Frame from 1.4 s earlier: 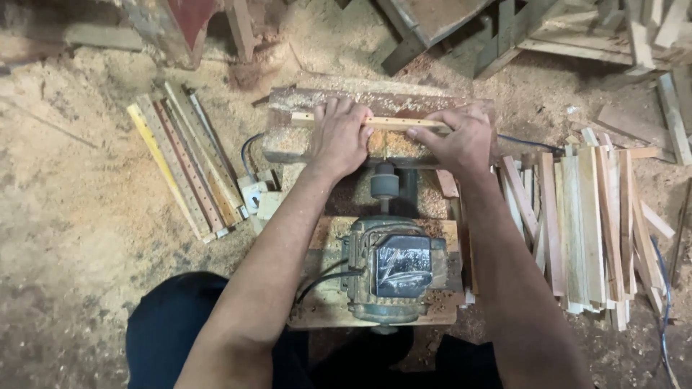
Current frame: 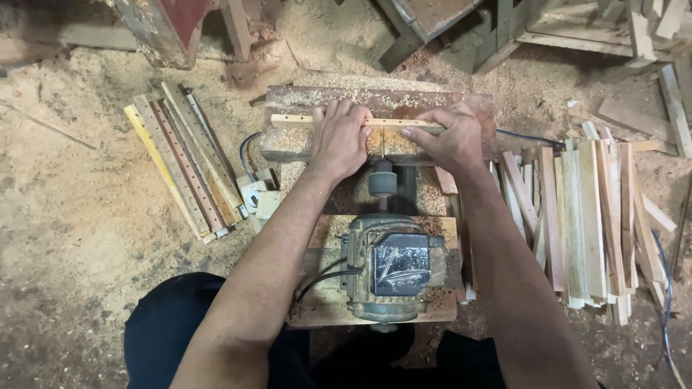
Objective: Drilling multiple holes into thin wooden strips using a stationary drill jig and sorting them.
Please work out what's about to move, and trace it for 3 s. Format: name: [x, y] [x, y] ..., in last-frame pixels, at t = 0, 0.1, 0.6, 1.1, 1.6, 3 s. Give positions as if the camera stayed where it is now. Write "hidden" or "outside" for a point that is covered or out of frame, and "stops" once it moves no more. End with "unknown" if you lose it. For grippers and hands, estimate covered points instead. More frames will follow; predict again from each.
thin pale wooden strip with drilled holes: [365, 123] [365, 121] [351, 118] [349, 118] [334, 119] [322, 115]

